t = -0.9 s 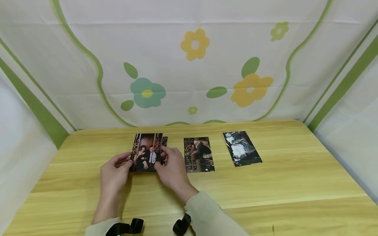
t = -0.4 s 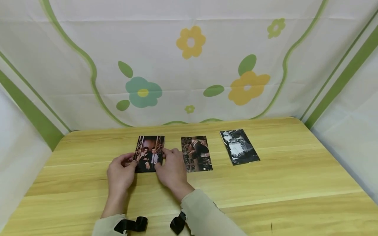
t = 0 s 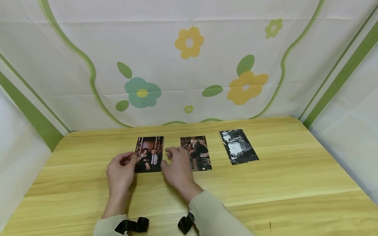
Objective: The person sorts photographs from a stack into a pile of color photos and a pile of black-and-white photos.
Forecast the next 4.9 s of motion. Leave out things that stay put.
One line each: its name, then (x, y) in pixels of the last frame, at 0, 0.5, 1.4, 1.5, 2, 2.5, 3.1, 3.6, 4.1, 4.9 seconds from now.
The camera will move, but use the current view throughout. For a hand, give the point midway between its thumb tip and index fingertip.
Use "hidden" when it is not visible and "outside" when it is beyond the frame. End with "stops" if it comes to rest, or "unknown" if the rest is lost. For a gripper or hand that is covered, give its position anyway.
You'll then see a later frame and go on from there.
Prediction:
color photo of a person leaning in dark clothes: (196, 153) (196, 153) (196, 153) (196, 153) (196, 153) (195, 155) (196, 154) (196, 152) (193, 150) (183, 146)
left hand: (133, 156) (162, 154) (183, 164) (184, 164) (186, 163) (185, 162) (184, 162) (183, 159) (180, 156) (169, 153)
right hand: (163, 157) (193, 150) (211, 157) (210, 158) (205, 160) (204, 160) (206, 160) (205, 158) (204, 156) (196, 152)

